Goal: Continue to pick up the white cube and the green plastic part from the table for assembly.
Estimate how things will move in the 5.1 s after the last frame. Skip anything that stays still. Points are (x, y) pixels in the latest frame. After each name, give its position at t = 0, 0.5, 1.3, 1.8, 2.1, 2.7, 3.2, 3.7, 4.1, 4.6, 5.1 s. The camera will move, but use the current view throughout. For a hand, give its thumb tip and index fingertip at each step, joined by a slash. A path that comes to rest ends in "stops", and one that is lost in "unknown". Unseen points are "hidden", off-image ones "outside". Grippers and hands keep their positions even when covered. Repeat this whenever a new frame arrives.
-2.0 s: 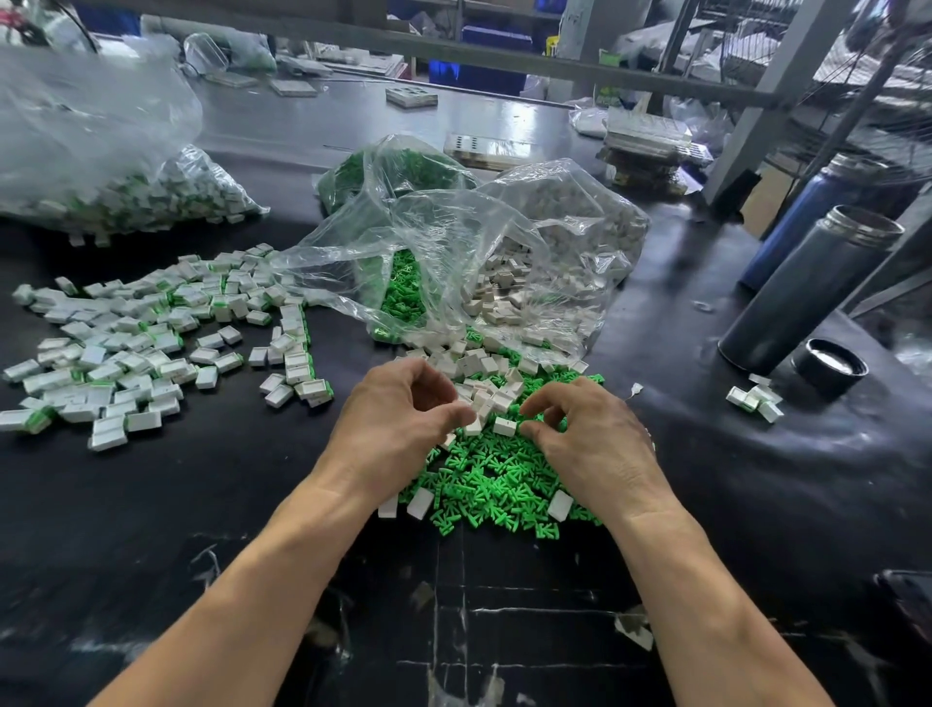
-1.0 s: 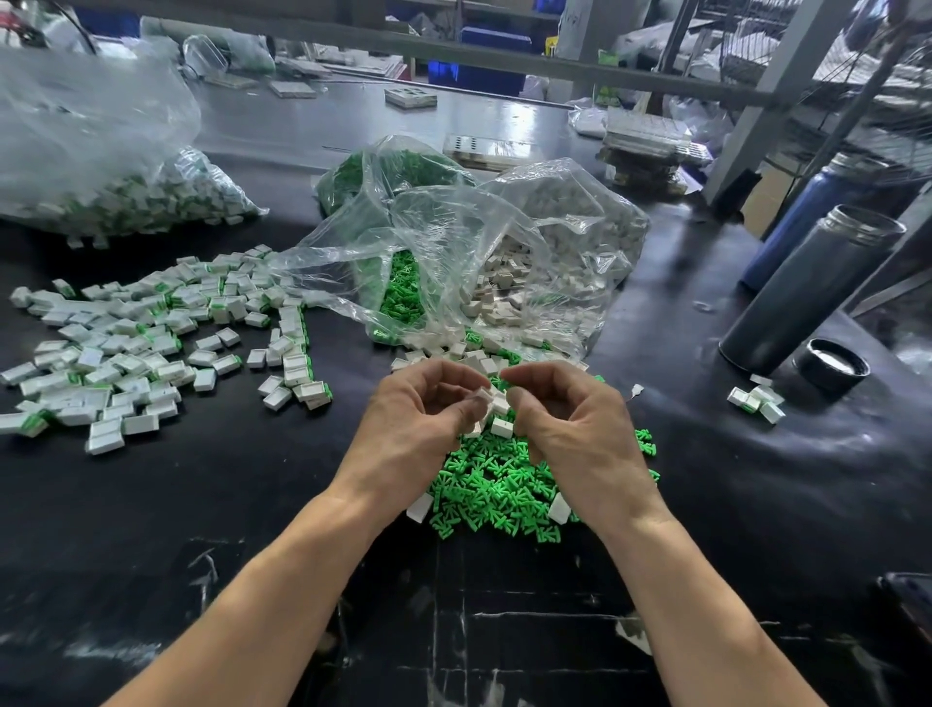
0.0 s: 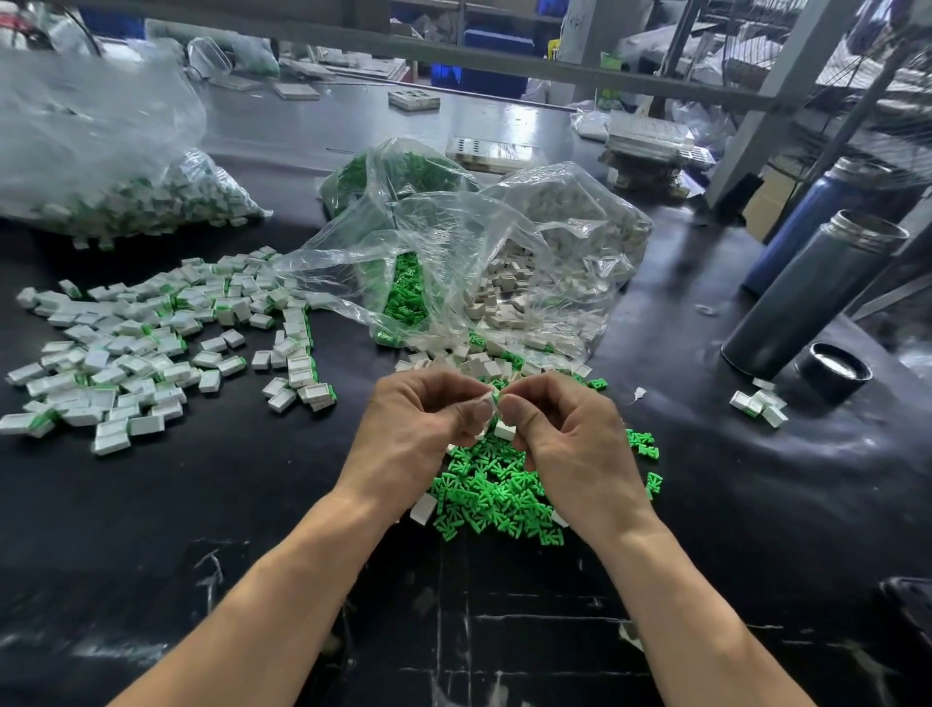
white plastic cube: (488, 395) (488, 412) (521, 400) (512, 397) (511, 396) (490, 391) (491, 392) (490, 402) stops
green plastic clip: (497, 391) (508, 392) (527, 394) (515, 392) (507, 391) (493, 388) hidden hidden hidden (493, 409) (490, 399)
left hand: (490, 406)/(491, 397) (485, 422)/(497, 409) (529, 410)/(527, 402) (522, 404)/(519, 402) (522, 403)/(519, 400) (497, 399)/(495, 395) (489, 403)/(488, 389) (486, 405)/(492, 395) (483, 401)/(488, 388) (479, 411)/(496, 395) (479, 406)/(487, 391)
right hand: (500, 402)/(500, 405) (497, 414)/(496, 416) (541, 364)/(477, 399) (534, 370)/(482, 396) (532, 371)/(478, 392) (496, 389)/(496, 387) (509, 384)/(509, 389) (497, 399)/(494, 398) (518, 385)/(517, 386) (494, 410)/(498, 407) (505, 401)/(506, 402)

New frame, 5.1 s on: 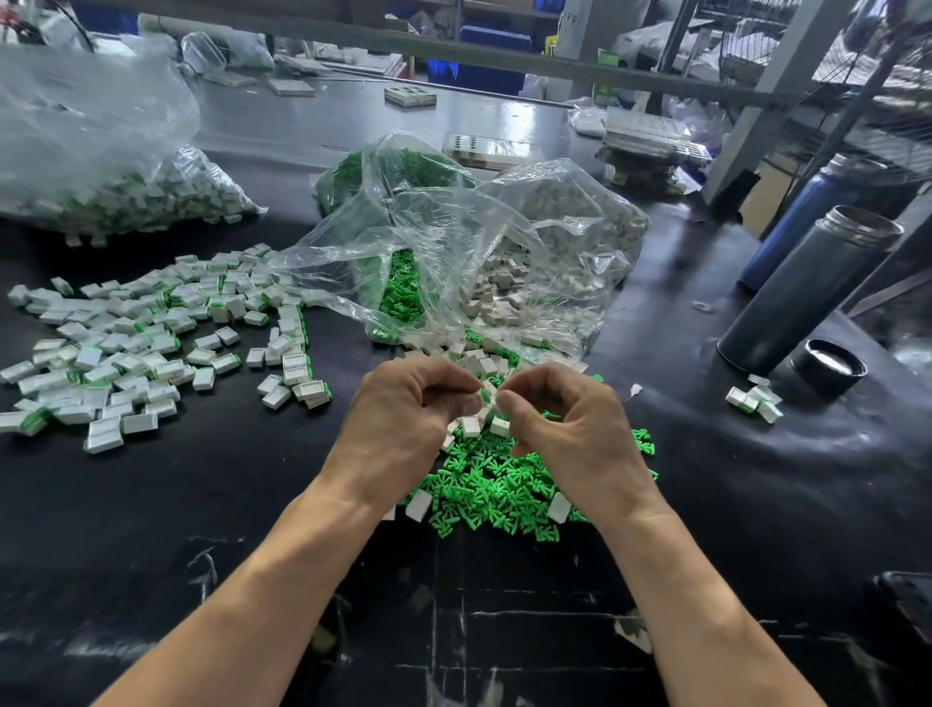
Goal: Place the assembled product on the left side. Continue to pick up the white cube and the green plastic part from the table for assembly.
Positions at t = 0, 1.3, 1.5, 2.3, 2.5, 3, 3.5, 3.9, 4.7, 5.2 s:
white plastic cube: (481, 395) hidden hidden (305, 393) stops
green plastic clip: (485, 395) hidden hidden hidden hidden (317, 389) stops
white plastic cube: hidden hidden hidden hidden (408, 385) (431, 388) (474, 392) (477, 382) (484, 392) (489, 390)
left hand: (474, 403)/(482, 388) (414, 385)/(408, 368) (350, 385)/(350, 372) (389, 389)/(408, 341) (403, 390)/(415, 364) (431, 388)/(432, 384) (479, 398)/(480, 382) (483, 386)/(481, 368) (497, 399)/(485, 396) (492, 394)/(491, 390)
right hand: (501, 398)/(501, 399) (525, 375)/(523, 397) (525, 378)/(527, 402) (531, 403)/(537, 385) (521, 407)/(523, 398) (525, 385)/(522, 386) (522, 387)/(514, 382) (510, 391)/(504, 390) (504, 390)/(503, 382) (510, 387)/(497, 369)

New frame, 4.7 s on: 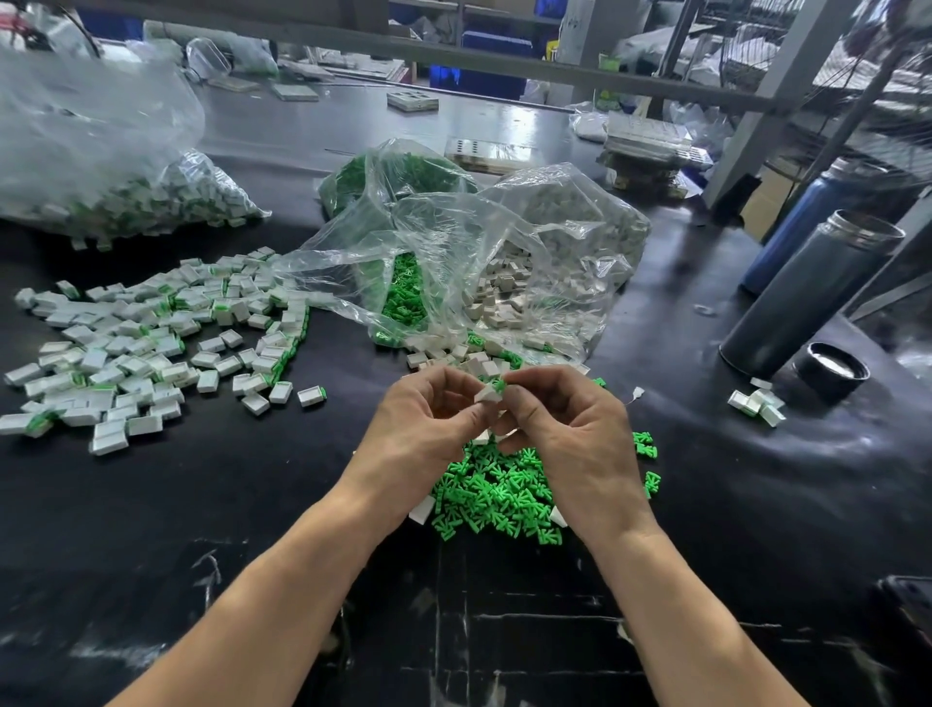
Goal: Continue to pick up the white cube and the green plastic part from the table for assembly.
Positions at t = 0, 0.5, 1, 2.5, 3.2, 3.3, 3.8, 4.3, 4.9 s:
white plastic cube: (486, 395) (491, 392) (493, 395) (508, 395) (518, 399) (519, 398) (514, 398) (510, 387) (487, 391)
green plastic clip: (498, 385) (501, 383) (501, 386) (514, 391) (524, 394) (523, 394) (520, 390) (516, 386) (494, 386)
left hand: (500, 402)/(488, 399) (495, 397)/(493, 393) (499, 405)/(494, 397) (512, 399)/(505, 392) (529, 406)/(523, 397) (526, 406)/(523, 398) (522, 404)/(522, 397) (520, 396)/(514, 391) (499, 404)/(494, 385)
right hand: (507, 393)/(506, 385) (513, 390)/(500, 372) (511, 384)/(509, 383) (538, 355)/(485, 428) (538, 360)/(477, 396) (533, 362)/(475, 392) (539, 365)/(486, 410) (543, 348)/(488, 410) (505, 377)/(502, 398)

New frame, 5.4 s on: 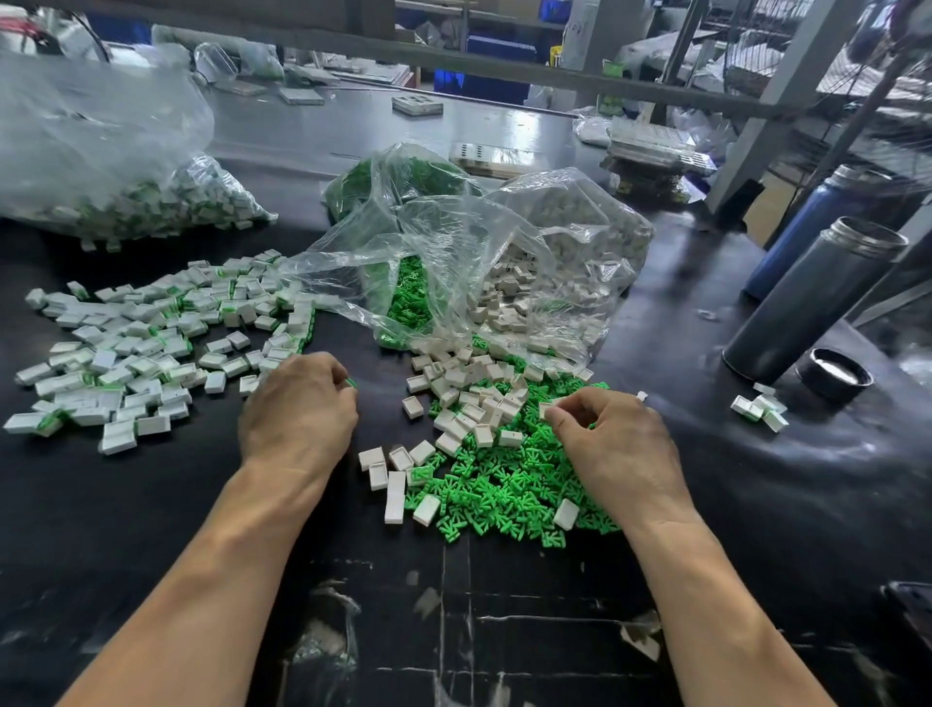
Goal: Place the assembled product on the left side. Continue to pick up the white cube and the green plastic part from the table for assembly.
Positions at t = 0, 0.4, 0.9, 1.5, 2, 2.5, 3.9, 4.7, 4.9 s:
white plastic cube: (421, 390) (371, 387) (315, 384) stops
green plastic clip: (351, 382) (340, 381) (325, 380) stops
white plastic cube: (412, 407) (412, 407) (412, 405) (438, 382) (479, 379) (486, 388) (491, 398) stops
green plastic clip: hidden hidden hidden hidden (520, 378) (504, 381) (495, 405) (511, 401) (515, 400)
left hand: (349, 382)/(348, 377) (369, 377)/(363, 361) (432, 406)/(416, 403) (446, 385)/(439, 378) (478, 385)/(480, 372) (486, 393)/(484, 384) (478, 419)/(488, 407) (483, 415)/(487, 405) (490, 409)/(491, 404)
right hand: (547, 400)/(551, 415) (518, 411)/(526, 412) (506, 410)/(518, 414) (518, 387)/(529, 401) (517, 390)/(517, 367) (513, 392)/(511, 376) (500, 409)/(496, 410) stops

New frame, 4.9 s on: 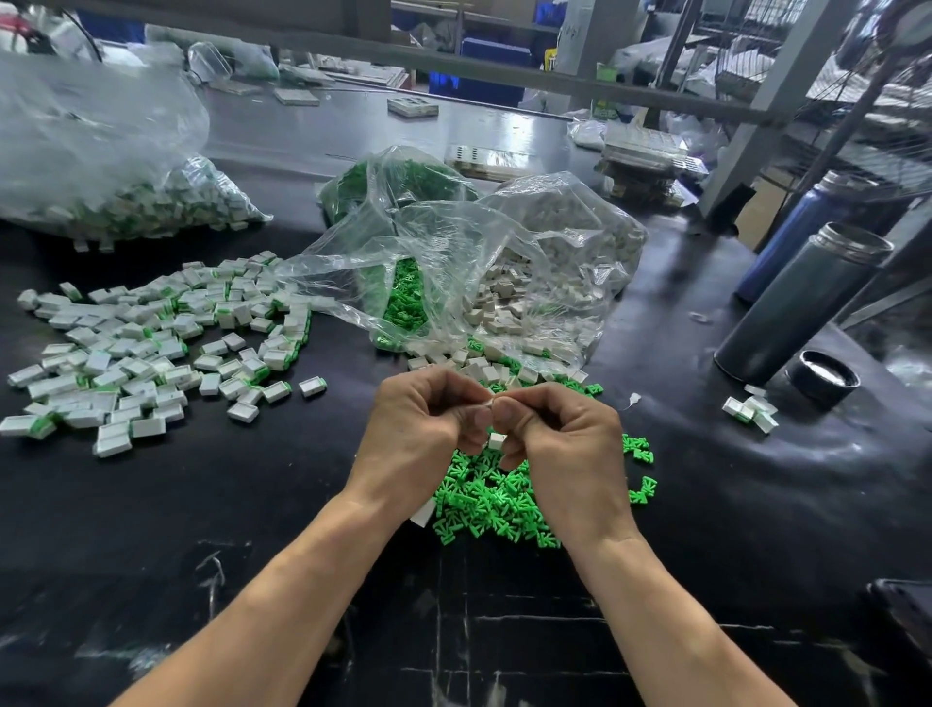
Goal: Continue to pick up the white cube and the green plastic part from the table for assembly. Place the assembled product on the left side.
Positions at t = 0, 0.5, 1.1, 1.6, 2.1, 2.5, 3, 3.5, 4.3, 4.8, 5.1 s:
white plastic cube: (489, 401) (514, 403) (519, 404) (512, 402) (501, 391) (493, 400) hidden hidden (328, 389) stops
green plastic clip: (511, 402) (522, 399) (524, 398) (516, 394) (508, 389) (500, 392) (380, 387) hidden hidden hidden hidden
left hand: (486, 411)/(487, 406) (514, 408)/(510, 405) (524, 411)/(519, 405) (520, 408)/(518, 403) (507, 399)/(501, 394) (507, 409)/(498, 391) (380, 385)/(378, 383) (368, 382)/(365, 377) (460, 438)/(438, 440) (446, 427)/(437, 423) (459, 407)/(458, 388)
right hand: (497, 411)/(491, 408) (532, 361)/(479, 428) (540, 372)/(483, 418) (540, 377)/(484, 415) (546, 356)/(499, 405) (505, 388)/(502, 402) (536, 391)/(538, 409) (520, 422)/(516, 420) (490, 426)/(488, 422) (503, 407)/(503, 405) (510, 399)/(506, 384)

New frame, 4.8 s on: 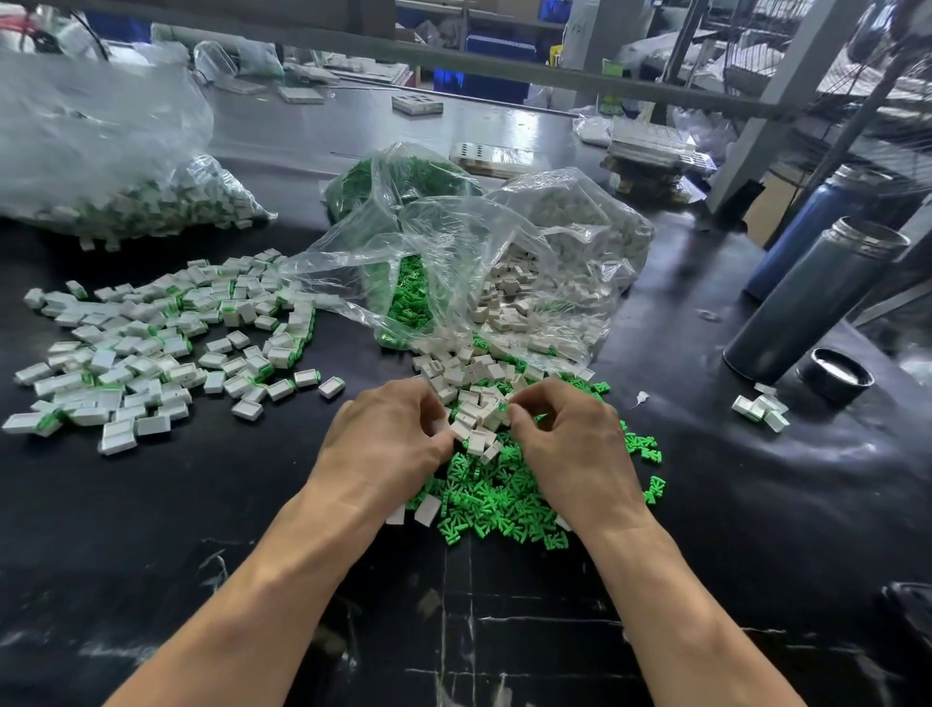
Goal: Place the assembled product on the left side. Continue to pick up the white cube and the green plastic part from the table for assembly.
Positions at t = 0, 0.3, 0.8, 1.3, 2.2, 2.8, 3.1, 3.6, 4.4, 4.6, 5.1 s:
white plastic cube: hidden (451, 399) (485, 395) (489, 393) (492, 400) (486, 410) (486, 415) (484, 428) (502, 397) (517, 401) (530, 396)
green plastic clip: hidden hidden (499, 390) (507, 386) (498, 390) (492, 409) (491, 415) (492, 428) (513, 392) (525, 395) (537, 391)
left hand: (451, 425)/(442, 421) (464, 405)/(463, 386) (510, 411)/(486, 393) (491, 401)/(492, 399) (492, 407)/(492, 403) (481, 419)/(487, 406) (480, 420)/(492, 410) (480, 433)/(496, 424) (506, 405)/(504, 397) (518, 408)/(516, 400) (529, 408)/(530, 397)
right hand: (508, 405)/(509, 403) (516, 397)/(512, 382) (509, 388)/(508, 388) (518, 384)/(518, 381) (499, 395)/(502, 396) (497, 417)/(500, 422) (494, 420)/(498, 428) (492, 435)/(498, 446) (554, 352)/(498, 416) (538, 360)/(501, 444) (557, 366)/(500, 394)

